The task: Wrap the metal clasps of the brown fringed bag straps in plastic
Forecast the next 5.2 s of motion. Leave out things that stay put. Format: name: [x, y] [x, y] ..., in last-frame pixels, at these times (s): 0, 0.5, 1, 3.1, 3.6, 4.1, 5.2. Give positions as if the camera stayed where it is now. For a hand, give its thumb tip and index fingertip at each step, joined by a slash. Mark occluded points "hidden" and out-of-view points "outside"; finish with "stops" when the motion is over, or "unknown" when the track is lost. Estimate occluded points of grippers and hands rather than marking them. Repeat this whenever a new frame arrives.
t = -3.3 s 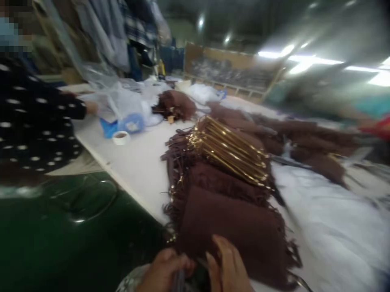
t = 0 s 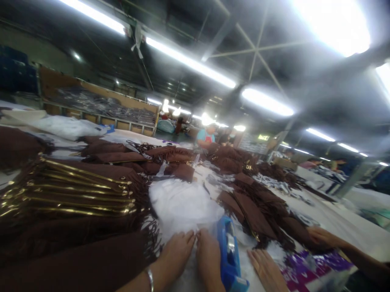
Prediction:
clear plastic sleeve: [190, 255] [199, 246] [189, 257] hidden hidden hidden hidden
left hand: [183, 251]/[197, 237] [188, 243]/[194, 235] [191, 220]/[195, 226] unknown
right hand: [261, 261]/[247, 255] [215, 237]/[211, 244] [199, 249]/[200, 256] outside [218, 269]/[182, 269] unknown

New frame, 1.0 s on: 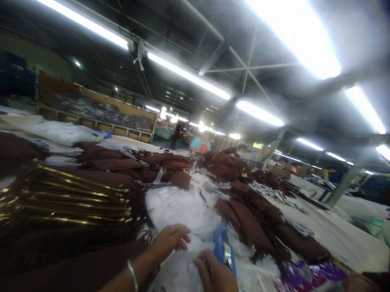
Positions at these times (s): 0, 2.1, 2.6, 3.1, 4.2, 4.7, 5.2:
right hand: [196, 258]/[197, 267] outside [215, 275]/[180, 276] unknown

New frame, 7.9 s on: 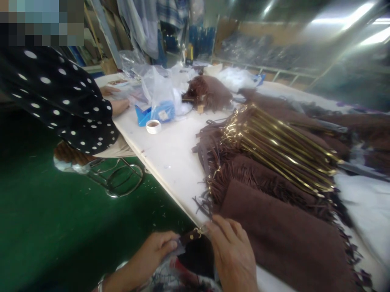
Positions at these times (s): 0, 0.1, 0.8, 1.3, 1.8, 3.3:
clear plastic sleeve: [169, 254] [174, 254] [188, 258] [190, 274] [189, 272] [190, 263]
brown bag strap with gold clasp: [186, 239] [187, 241] [193, 254] [197, 262] [190, 268] [187, 268]
left hand: [180, 241]/[183, 250] [186, 240]/[189, 251] [208, 226]/[211, 243] [216, 224]/[215, 247] [210, 229]/[213, 249] [195, 246]/[196, 255]
right hand: [215, 232]/[207, 225] [217, 232]/[208, 224] [218, 247]/[214, 222] [220, 244]/[210, 229] [215, 237]/[207, 233] [199, 265]/[195, 259]

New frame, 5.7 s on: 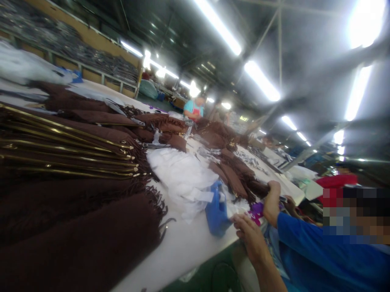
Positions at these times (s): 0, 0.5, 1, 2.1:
right hand: [236, 216]/[233, 221] [224, 236]/[229, 243] unknown

